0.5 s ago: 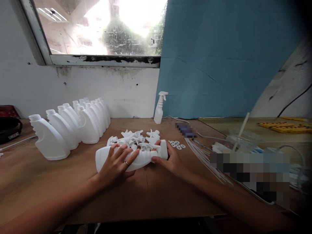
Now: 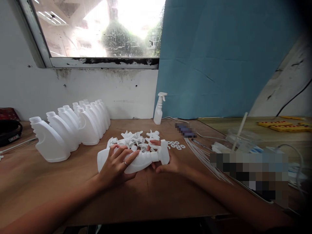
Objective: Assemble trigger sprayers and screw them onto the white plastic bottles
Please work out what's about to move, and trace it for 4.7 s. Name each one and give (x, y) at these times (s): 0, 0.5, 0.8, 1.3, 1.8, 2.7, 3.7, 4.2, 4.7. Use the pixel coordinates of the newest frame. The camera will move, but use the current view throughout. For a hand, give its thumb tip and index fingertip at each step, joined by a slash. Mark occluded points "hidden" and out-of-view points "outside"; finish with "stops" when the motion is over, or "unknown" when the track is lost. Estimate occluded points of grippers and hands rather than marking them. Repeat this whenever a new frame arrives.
white plastic bottle: (125, 161) (128, 161) (134, 157) (139, 110) (149, 114) (153, 111) (152, 114) stops
white trigger sprayer: (164, 152) (167, 154) (175, 151) (144, 83) (150, 98) (154, 97) stops
white trigger sprayer: hidden hidden hidden (149, 159) (149, 159) (149, 159) (153, 170) (149, 168) (148, 167)
small white ring gasket: hidden hidden hidden hidden hidden (162, 148) (162, 150) (149, 163) hidden
left hand: (134, 166)/(140, 151) (135, 169)/(141, 155) (136, 166)/(139, 145) (137, 116)/(133, 109) (149, 114)/(146, 113) (153, 115)/(150, 115) (154, 175)/(157, 166) (149, 173)/(152, 165) (148, 176)/(151, 165)
right hand: (158, 173)/(150, 141) (154, 164)/(151, 151) (160, 160)/(156, 145) (174, 133)/(172, 134) (169, 153)/(163, 151) (168, 157)/(160, 153) (162, 150)/(163, 152) (157, 170)/(148, 166) (155, 171)/(148, 167)

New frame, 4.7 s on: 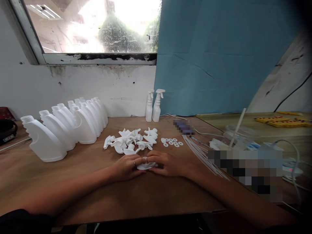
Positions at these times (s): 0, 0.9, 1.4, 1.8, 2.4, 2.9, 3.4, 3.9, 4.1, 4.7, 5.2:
white trigger sprayer: (146, 164) (148, 164) (149, 164) (149, 165) (148, 164) (148, 165) (146, 165) (143, 151) (149, 146) (172, 127) (189, 121)
white plastic bottle: (85, 127) (85, 127) (85, 127) (85, 127) (85, 127) (85, 127) (85, 127) (85, 127) (85, 127) (88, 124) (111, 136)
thin plastic dip tube: hidden hidden (192, 138) (171, 121) (165, 125) (161, 129) (158, 131) (123, 119) (121, 118) (144, 123) (160, 132)
left hand: (144, 173)/(148, 163) (143, 169)/(145, 162) (143, 170)/(145, 162) (143, 170)/(149, 157) (144, 171)/(148, 163) (145, 172)/(151, 160) (146, 172)/(149, 163) (145, 159)/(142, 149) (131, 149)/(129, 135) (98, 129)/(85, 115) (116, 144)/(120, 131)
right hand: (151, 169)/(145, 165) (197, 144)/(196, 144) (194, 137)/(197, 140) (171, 129)/(172, 127) (156, 143)/(158, 147) (145, 152)/(150, 157) (142, 157)/(147, 160) (145, 157)/(147, 152) (153, 149)/(156, 146) (174, 125)/(176, 126) (192, 117)/(193, 119)

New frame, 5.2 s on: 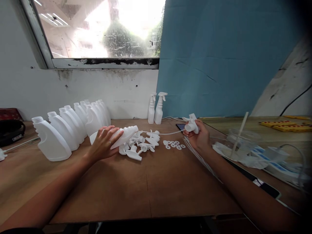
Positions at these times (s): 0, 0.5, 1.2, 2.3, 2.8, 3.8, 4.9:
white trigger sprayer: (192, 124) (194, 125) (161, 143) (164, 146) (164, 147) (167, 147) (172, 148)
white plastic bottle: (115, 137) (117, 139) (125, 148) (129, 152) (128, 152) (131, 154) (135, 158)
left hand: (119, 145)/(124, 132) (122, 147)/(127, 134) (128, 159)/(138, 146) (130, 162)/(142, 150) (130, 162)/(142, 151) (131, 163)/(142, 151) (137, 168)/(145, 153)
right hand: (194, 120)/(196, 122) (196, 121)/(198, 122) (160, 145)/(161, 139) (156, 150)/(159, 145) (155, 152)/(158, 143) (161, 167)/(157, 134) (157, 158)/(157, 136)

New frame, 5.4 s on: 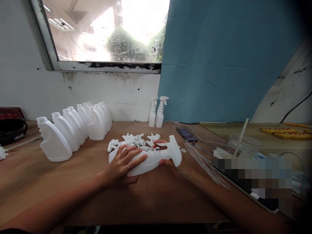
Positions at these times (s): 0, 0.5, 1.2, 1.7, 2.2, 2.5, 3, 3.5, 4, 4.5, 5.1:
white trigger sprayer: (174, 151) (182, 142) (145, 86) (150, 101) stops
white plastic bottle: (136, 161) (142, 162) (137, 115) (147, 116) stops
white trigger sprayer: hidden hidden (135, 157) (135, 157) (135, 157) (135, 157) (136, 157) (138, 165) (143, 171) (147, 172) (146, 171)
small white ring gasket: hidden hidden hidden hidden hidden hidden hidden (169, 151) (160, 149) (147, 161) hidden
left hand: (138, 171)/(147, 156) (137, 162)/(141, 146) (132, 115)/(133, 112) (148, 116)/(145, 115) unknown
right hand: (159, 161)/(155, 146) (170, 153)/(162, 135) (169, 143)/(165, 135) (172, 158)/(168, 155) (173, 159)/(169, 157) (172, 159)/(169, 157) (169, 154)/(168, 155) (171, 152)/(168, 153) (163, 149)/(159, 150) (154, 165)/(146, 161) (150, 180)/(143, 169)

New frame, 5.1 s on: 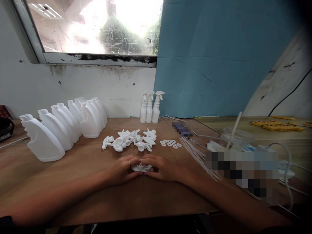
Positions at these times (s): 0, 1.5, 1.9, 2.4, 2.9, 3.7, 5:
white trigger sprayer: (142, 166) (144, 166) (144, 167) (143, 166) (145, 166) (144, 166) (140, 156)
thin plastic dip tube: hidden (187, 140) (178, 124) (165, 137) (156, 129) (161, 130) (138, 125)
left hand: (141, 173)/(142, 166) (141, 173)/(140, 163) (142, 174)/(138, 168) (141, 174)/(143, 160) (143, 174)/(146, 163) (143, 174)/(147, 163) (142, 164)/(140, 156)
right hand: (146, 175)/(139, 165) (188, 141)/(189, 141) (177, 126)/(175, 122) (158, 154)/(159, 157) (143, 155)/(147, 160) (142, 160)/(146, 163) (143, 162)/(144, 155)

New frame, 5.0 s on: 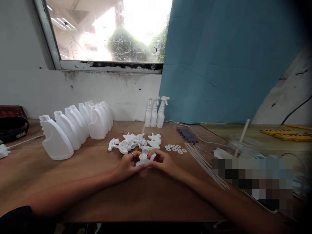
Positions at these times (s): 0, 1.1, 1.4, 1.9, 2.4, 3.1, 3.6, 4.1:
white trigger sprayer: (145, 160) (174, 132) (183, 127) (204, 123) (170, 137) (169, 146) stops
thin plastic dip tube: (144, 129) (149, 131) (151, 132) (170, 135) (159, 139) hidden hidden hidden
white plastic bottle: (97, 125) (99, 124) (116, 127) (127, 141) (131, 146) (135, 151) stops
left hand: (148, 167)/(146, 160) (105, 132)/(94, 122) (115, 138)/(115, 123) (121, 150)/(130, 138) (124, 158)/(137, 147) (127, 162)/(139, 152) stops
right hand: (149, 166)/(150, 159) (175, 136)/(176, 134) (187, 128)/(188, 127) (209, 122)/(211, 123) (172, 136)/(172, 133) (161, 149)/(165, 143) stops

